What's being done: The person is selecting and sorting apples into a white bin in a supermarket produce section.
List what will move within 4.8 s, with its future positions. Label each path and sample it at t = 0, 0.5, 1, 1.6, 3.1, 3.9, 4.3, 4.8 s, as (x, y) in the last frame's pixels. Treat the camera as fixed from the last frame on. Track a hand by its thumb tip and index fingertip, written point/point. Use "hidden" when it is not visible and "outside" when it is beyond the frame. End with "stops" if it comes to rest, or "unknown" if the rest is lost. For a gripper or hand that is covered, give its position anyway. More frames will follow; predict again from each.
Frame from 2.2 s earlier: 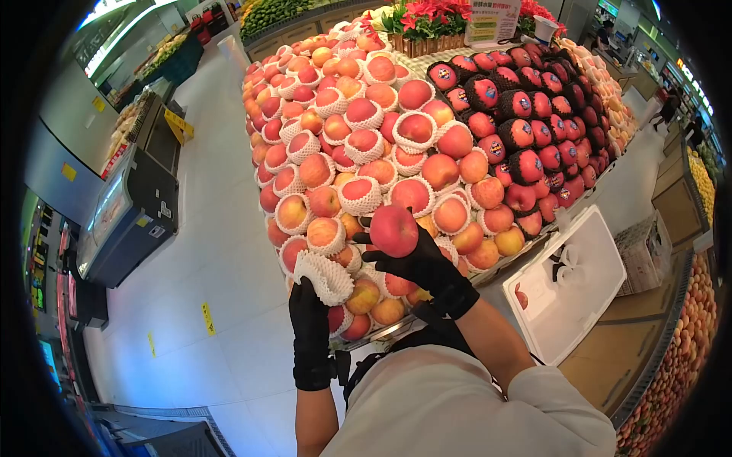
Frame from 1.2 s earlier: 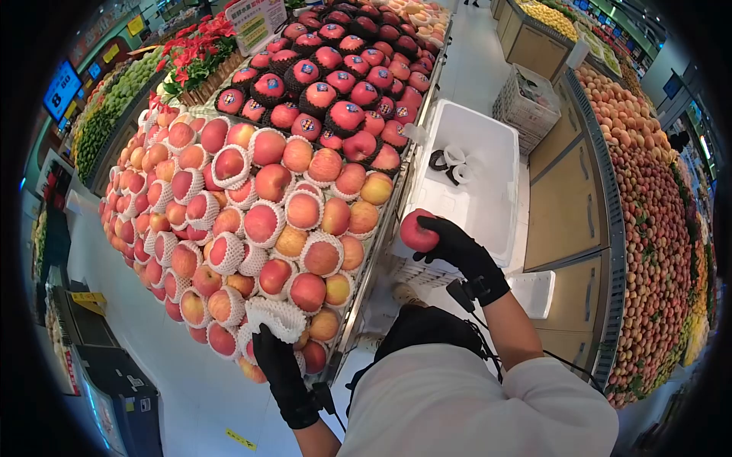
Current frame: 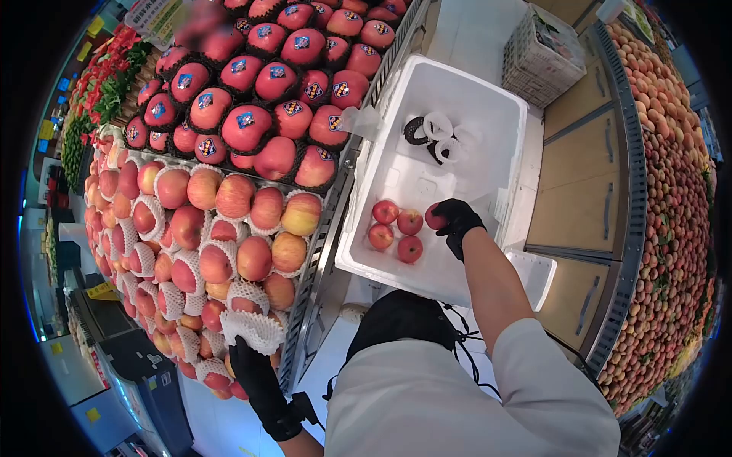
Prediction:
small red apple: (437, 216) (438, 247) (432, 254) stops
white foam fruit net: (253, 330) (268, 333) (282, 328) (287, 313) (459, 137) (469, 134) (469, 134) hidden
left hand: (258, 344)/(244, 330) (273, 349)/(261, 335) (269, 336)/(270, 325) (286, 333)/(276, 315) (312, 283)/(315, 274) (290, 312)/(289, 300) (287, 328)/(286, 320) (262, 337)/(271, 329)
right hand: (436, 208)/(437, 207) (437, 248)/(440, 247) (430, 246)/(433, 245) (423, 221)/(422, 221) (462, 153)/(463, 143) (472, 169)/(469, 159) (467, 160)/(461, 152) (422, 150)/(414, 149)

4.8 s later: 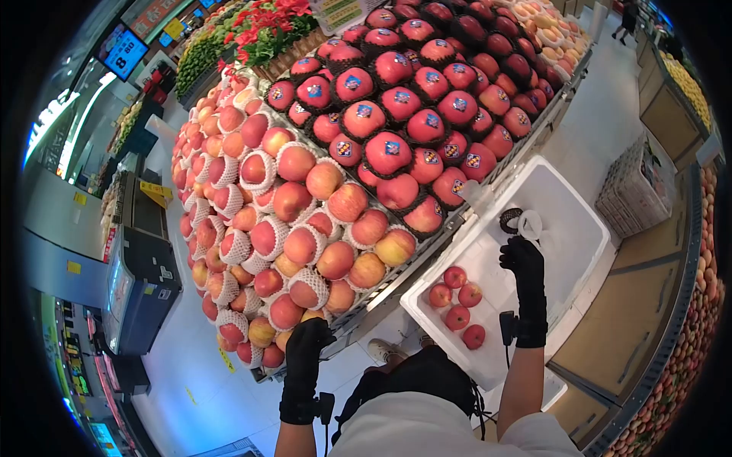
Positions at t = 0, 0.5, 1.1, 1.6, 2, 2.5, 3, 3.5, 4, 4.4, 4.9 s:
large red apple: (231, 331) (231, 331) (231, 331) (231, 331) (231, 331) (231, 331) (231, 331) (231, 331) (228, 334) (221, 333) (207, 326)
white foam fruit net: (233, 323) (233, 323) (233, 323) (233, 323) (233, 323) (233, 323) (233, 323) (233, 323) (230, 327) (224, 326) (212, 322)
left hand: (313, 325)/(323, 323) (299, 334)/(308, 330) (285, 341)/(290, 334) (247, 345)/(255, 338) (225, 359)/(230, 352) (206, 364)/(210, 357) (203, 354)/(204, 347) (221, 346)/(216, 334) (228, 346)/(216, 332) (214, 344)/(204, 331) (195, 338)/(189, 316)
right hand: (516, 244)/(510, 240) (475, 249)/(469, 249) (430, 269)/(424, 265) (370, 288)/(369, 288) (289, 313)/(291, 311) (247, 339)/(245, 327) (239, 341)/(236, 320) (236, 333)/(244, 325) (227, 333)/(235, 324) (223, 332)/(236, 330) (216, 325)/(225, 322)

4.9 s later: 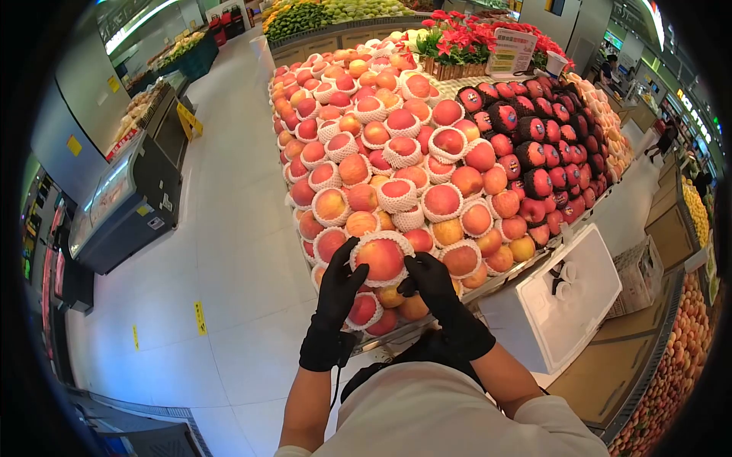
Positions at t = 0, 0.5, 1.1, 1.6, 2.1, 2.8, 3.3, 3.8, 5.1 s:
large red apple: (381, 259) (412, 243) (446, 243) (445, 246) (452, 237) (470, 232) (483, 217) (475, 224) (473, 214)
white foam fruit net: (381, 257) (412, 243) (443, 243) (443, 246) (447, 235) (440, 229) (402, 262) (400, 271) (424, 271)
left hand: (369, 268)/(355, 239) (423, 262)/(394, 223) (468, 260)/(438, 223) (430, 240)/(435, 232) (434, 240)/(427, 228) (442, 239)/(445, 242) (407, 270)/(401, 261) (407, 280)/(401, 269) (427, 277)/(425, 273)
right hand: (406, 259)/(402, 262) (436, 242)/(430, 241) (464, 246)/(453, 232) (471, 233)/(459, 224) (464, 253)/(472, 216) (471, 248)/(472, 213) (479, 242)/(483, 213) (485, 247)/(472, 211) (490, 217)/(468, 206)

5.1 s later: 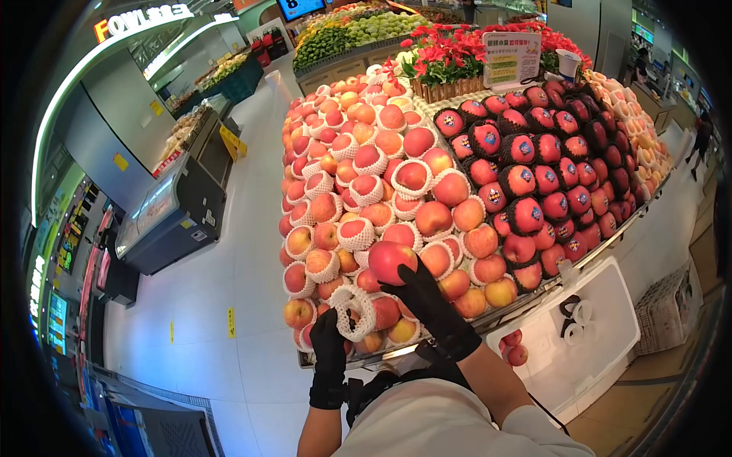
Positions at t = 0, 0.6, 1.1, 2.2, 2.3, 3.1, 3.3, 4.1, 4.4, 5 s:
large red apple: (392, 263) (417, 258) (405, 283) (475, 348) (500, 350) (571, 348) (558, 351) (530, 373) stops
white foam fruit net: (351, 312) (354, 305) (348, 300) (355, 302) (355, 300) (378, 308) (387, 316) (394, 326) (393, 327) (405, 320)
left hand: (342, 319)/(345, 314) (339, 310)/(345, 304) (326, 311)/(329, 302) (333, 321)/(338, 314) (337, 319)/(344, 312) (404, 321)/(409, 313) (417, 322)/(421, 315) (420, 331)/(424, 321) (421, 333)/(424, 322) (436, 328)/(441, 315)
right hand: (398, 270)/(392, 253) (394, 278)/(400, 259) (384, 309)/(398, 284) (449, 355)/(500, 337) (476, 356)/(524, 341) (564, 345)/(581, 346) (554, 344)/(565, 349) (528, 370)/(538, 369) (517, 376)/(531, 371) (539, 356)/(542, 353)

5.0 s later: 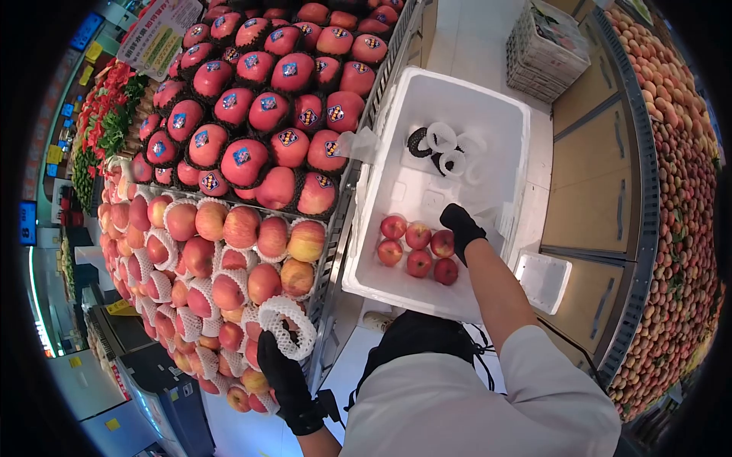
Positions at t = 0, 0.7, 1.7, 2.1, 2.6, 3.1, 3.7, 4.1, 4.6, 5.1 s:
white foam fruit net: (287, 328) (319, 315) (375, 247) (452, 142) (445, 137) (445, 137) (445, 137) hidden hidden hidden
left hand: (282, 341)/(275, 327) (289, 333)/(293, 321) (321, 311)/(324, 299) (319, 315)/(324, 306) (316, 325)/(322, 315) (293, 357)/(299, 346) (246, 400)/(250, 387) (245, 428)/(246, 418) (236, 435)/(237, 425) (238, 429)/(236, 421)
right hand: (435, 220)/(437, 212) (365, 265)/(362, 264) (397, 243)/(402, 233) (470, 157)/(479, 151) (469, 169)/(467, 162) (427, 181)/(423, 184) (344, 256)/(335, 240) (275, 309)/(275, 303) (242, 343)/(242, 336) (234, 359)/(239, 354)

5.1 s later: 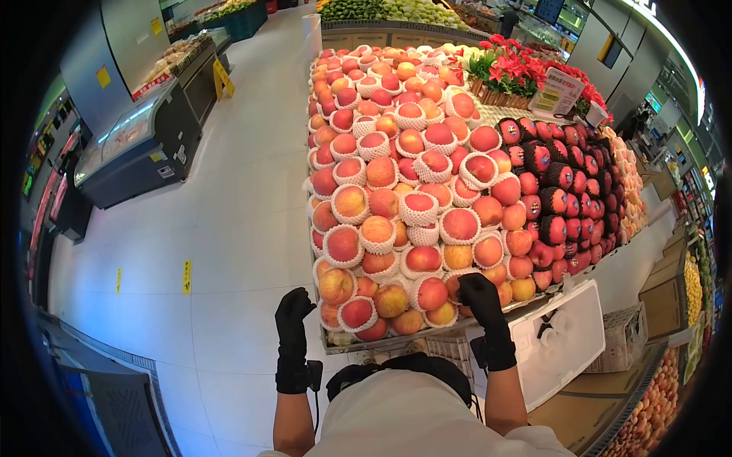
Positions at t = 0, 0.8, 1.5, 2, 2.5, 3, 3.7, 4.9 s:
orange apple in white foam net: (377, 232) (377, 232) (377, 232) (377, 232) (375, 231) (391, 237) (387, 272) (382, 274)
left hand: (303, 301)/(304, 291) (346, 289)/(323, 277) (332, 290)/(305, 275) (333, 302)/(312, 283) (321, 307)/(307, 291) (335, 297)/(325, 282) (369, 278)/(376, 255) (353, 274)/(357, 256)
right hand: (463, 282)/(460, 283) (449, 289)/(445, 291) (429, 296)/(433, 281) (385, 265)/(396, 230) (365, 248)/(379, 214) (381, 254)/(395, 224) (377, 302)/(395, 255) (386, 297)/(398, 255)

